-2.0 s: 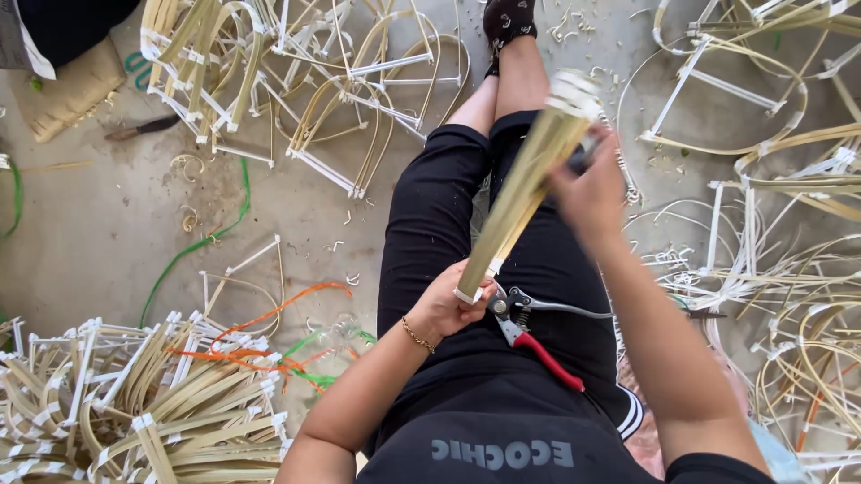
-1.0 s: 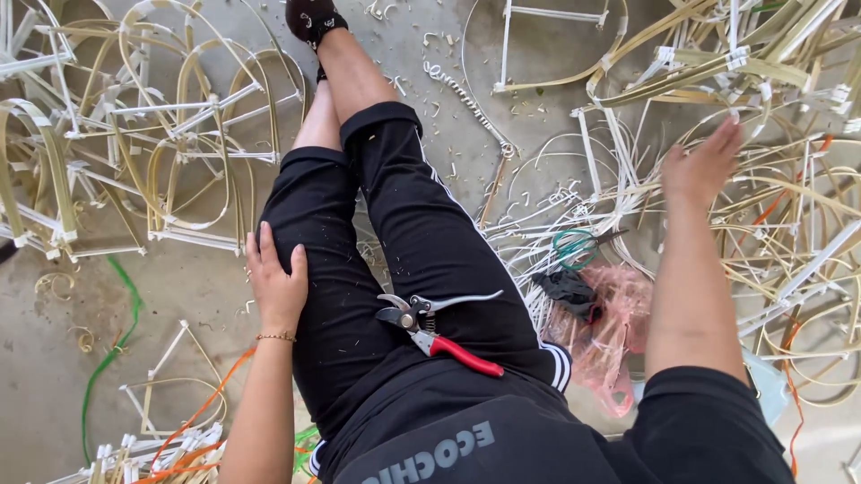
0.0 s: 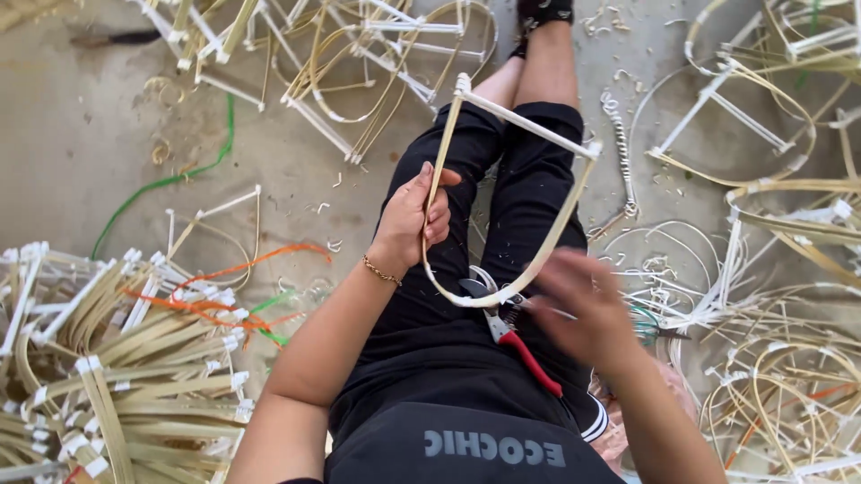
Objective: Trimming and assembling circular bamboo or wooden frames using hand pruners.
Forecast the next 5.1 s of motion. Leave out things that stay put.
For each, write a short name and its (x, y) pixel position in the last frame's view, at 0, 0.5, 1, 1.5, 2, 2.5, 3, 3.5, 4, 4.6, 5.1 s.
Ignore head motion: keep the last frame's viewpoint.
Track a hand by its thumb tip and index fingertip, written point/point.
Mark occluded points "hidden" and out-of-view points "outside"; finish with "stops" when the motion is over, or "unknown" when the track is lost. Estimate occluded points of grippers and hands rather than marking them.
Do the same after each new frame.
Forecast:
U-shaped bamboo frame with white crossbar: (509, 195) (518, 244) (507, 278) (482, 247) (578, 241) (570, 263) (545, 261) (540, 245) (522, 180) (556, 207) (540, 204)
dark gray cloth: (618, 359) (618, 359) (618, 359) (618, 359) (618, 359) (618, 359) (618, 359) (618, 359) (618, 359) (638, 376) (705, 365)
left hand: (424, 165)/(456, 181) (421, 211)/(446, 227) (437, 199)/(444, 172) (408, 173)/(425, 154) (470, 281)/(484, 208) (536, 313)/(527, 234) (454, 197)/(478, 169) (496, 187)/(531, 149) (524, 295)/(539, 291) (517, 281)/(534, 270) (506, 282)/(522, 272)
right hand: (532, 305)/(540, 269) (593, 256)/(579, 230) (560, 342)/(565, 324) (513, 394)/(518, 371) (641, 268)/(592, 283) (601, 270)/(555, 244) (622, 286)/(580, 302) (567, 259)/(543, 258) (642, 313)/(651, 310) (661, 362)/(649, 376) (719, 378)/(721, 378)

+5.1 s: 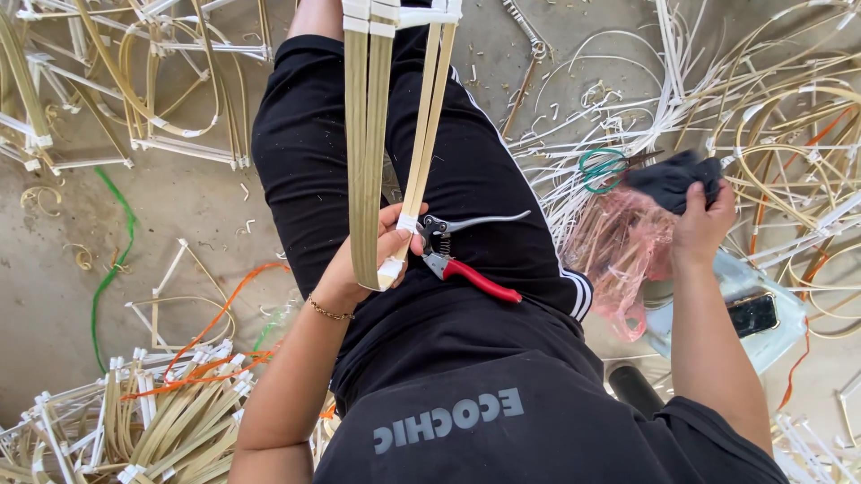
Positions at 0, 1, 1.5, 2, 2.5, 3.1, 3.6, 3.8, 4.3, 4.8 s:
U-shaped bamboo frame with white crossbar: (394, 134) (394, 129) (443, 109) (395, 114) (473, 139) (460, 136) (448, 114) (433, 110) (402, 107) (447, 174)
dark gray cloth: (673, 180) (415, 193) (439, 165) (411, 177) (461, 71) (403, 177) (431, 59) (372, 176) (545, 140) (578, 219)
left hand: (407, 229)/(424, 208) (409, 254)/(433, 217) (400, 230)/(411, 195) (409, 243)/(430, 214) (414, 242)/(423, 200) (401, 231)/(412, 206) (398, 232)/(412, 193) (394, 221)/(404, 192) (377, 224)/(389, 188) (395, 253)/(414, 214)
right hand: (696, 183)/(698, 181) (442, 188)/(424, 145) (447, 179)/(465, 136) (438, 167)/(430, 130) (467, 58)/(492, 67) (404, 189)/(426, 174) (417, 78)/(445, 89) (393, 172)/(413, 153) (546, 153)/(561, 157) (493, 166)/(488, 144)

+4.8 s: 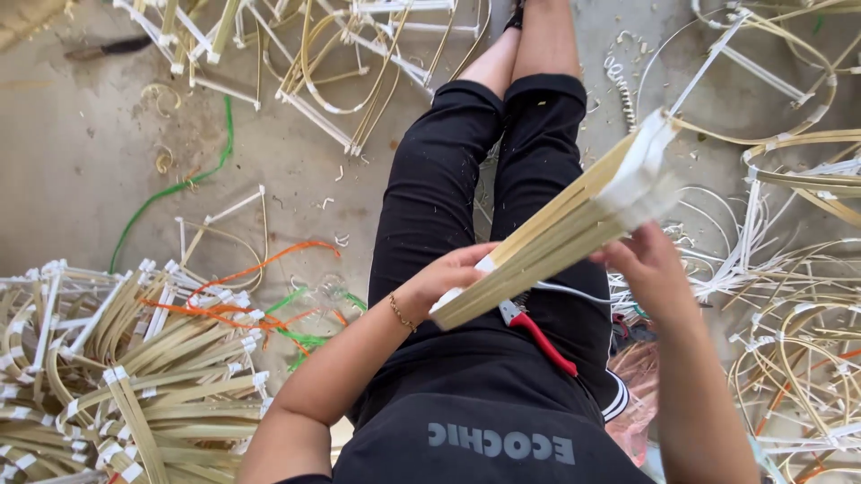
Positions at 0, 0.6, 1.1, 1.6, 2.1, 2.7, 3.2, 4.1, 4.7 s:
U-shaped bamboo frame with white crossbar: (565, 229) (482, 236) hidden hidden hidden hidden hidden hidden hidden
U-shaped bamboo frame with white crossbar: hidden hidden hidden hidden (807, 83) (775, 78) stops
U-shaped bamboo frame with white crossbar: hidden hidden hidden hidden hidden (752, 192) (639, 170) (545, 210) (522, 241)
left hand: (489, 274)/(515, 248) (469, 266)/(479, 263) (404, 148)/(378, 114) (408, 158)/(386, 123) (412, 158)/(391, 123) (412, 153)/(390, 119) (532, 191)/(508, 129) (488, 201)/(496, 193) (447, 169)/(464, 172)
right hand: (608, 242)/(609, 221) (546, 232)/(546, 202) (713, 235)/(745, 229) (823, 162)/(816, 165) (714, 158)/(743, 153) (718, 193)/(749, 178) outside/(768, 157) (582, 274)/(594, 234) (582, 306)/(581, 252)

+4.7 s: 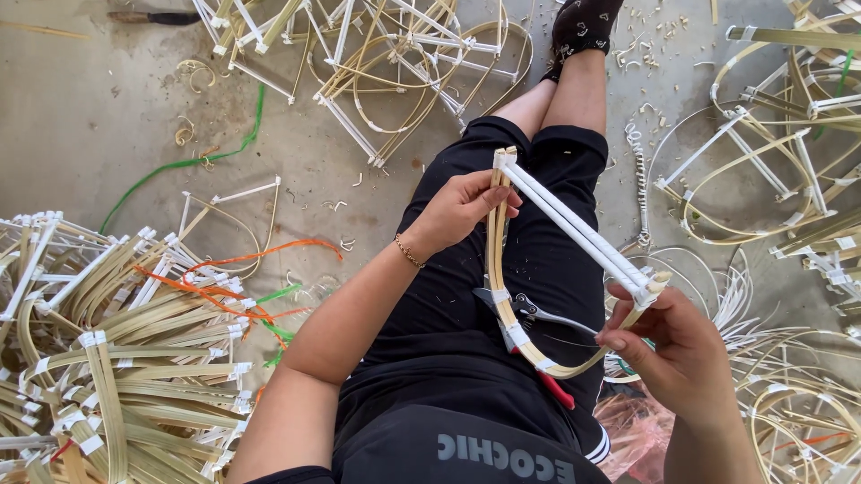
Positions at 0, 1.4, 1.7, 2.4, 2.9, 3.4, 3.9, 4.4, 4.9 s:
U-shaped bamboo frame with white crossbar: (562, 269) (468, 321) (474, 322) (480, 264) (460, 302) (446, 321) (441, 322) (453, 364) (468, 372)
red-handled pruning shears: (527, 329) (527, 329) (527, 329) (521, 299) (555, 322) (580, 323) (611, 308) (572, 326) (560, 320)
left hand: (504, 189)/(515, 196) (553, 267)/(575, 255) (545, 261)/(562, 256) (497, 215)/(514, 205) (498, 222)/(516, 218) (501, 235)/(519, 234) (512, 240)/(530, 238) (518, 277)/(538, 274) (518, 284)/(537, 281)
right hand: (614, 338)/(619, 289) (542, 267)/(520, 265) (535, 267)/(513, 265) (510, 330)/(523, 277) (570, 351)/(572, 298) (563, 371)/(596, 290) (599, 349)/(594, 330) (569, 390)/(573, 315) (553, 363)/(558, 320)

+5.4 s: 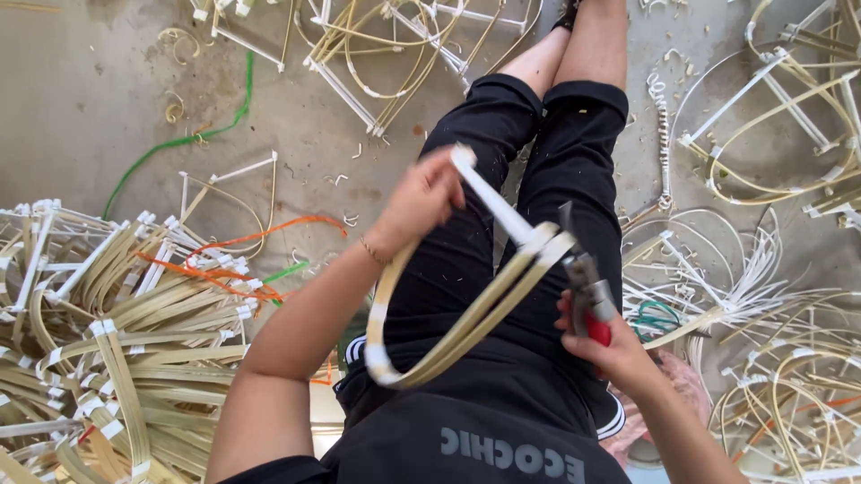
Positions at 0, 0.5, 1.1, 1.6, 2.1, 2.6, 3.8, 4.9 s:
U-shaped bamboo frame with white crossbar: (457, 276) (464, 308) (448, 306) (464, 232) hidden hidden hidden hidden
U-shaped bamboo frame with white crossbar: hidden hidden hidden hidden hidden (718, 286) (693, 167) (605, 196)
red-handled pruning shears: (585, 285) (585, 215) (594, 275) (566, 293) (549, 320) stops
left hand: (455, 171)/(470, 158) (474, 228)/(503, 212) (522, 230)/(511, 257) (451, 160)/(458, 152) (460, 145)/(441, 96) (501, 167)/(494, 123) (522, 190)/(536, 160) (504, 186)/(515, 163)
right hand: (567, 342)/(567, 295) (540, 264)/(549, 225) (585, 333)/(592, 265) (571, 344)/(589, 286) (679, 269)/(685, 255) (675, 276)/(672, 266) (650, 298)/(679, 252) (697, 324)/(705, 318)

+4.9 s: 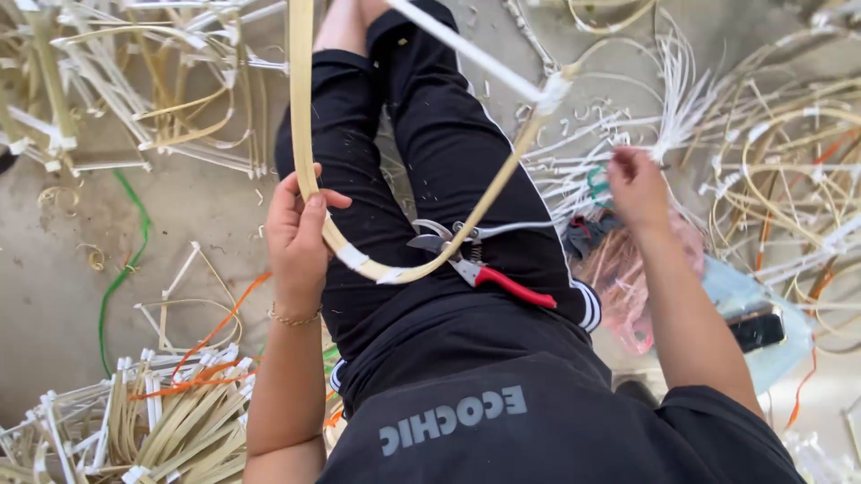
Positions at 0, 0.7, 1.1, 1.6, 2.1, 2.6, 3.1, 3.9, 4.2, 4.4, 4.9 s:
U-shaped bamboo frame with white crossbar: (410, 134) (409, 124) (376, 102) (373, 102) (382, 104) (398, 113) (400, 122) (321, 71) (452, 136) (407, 114) (417, 98)
dark gray cloth: (587, 235) (598, 166) (392, 182) (374, 178) (363, 110) (353, 21) (369, 132) (402, 167) (395, 174) (398, 141) (387, 140)
left hand: (316, 193)/(313, 165) (378, 199)/(388, 176) (365, 202)/(379, 177) (366, 205)/(377, 182) (370, 211)/(377, 185) (364, 224)/(375, 189) (366, 216)/(374, 188) (267, 223)/(345, 176) (369, 219)/(371, 175) (371, 216)/(378, 174) (388, 225)/(394, 183)
right hand: (611, 163)/(615, 152) (618, 157)/(621, 132) (397, 176)/(389, 160) (367, 179)/(366, 163) (369, 114)/(386, 62) (377, 23)/(395, 11) (387, 140)/(380, 113) (401, 147)/(398, 144) (403, 157)/(400, 148) (400, 159)/(405, 146) (393, 140)/(398, 111)

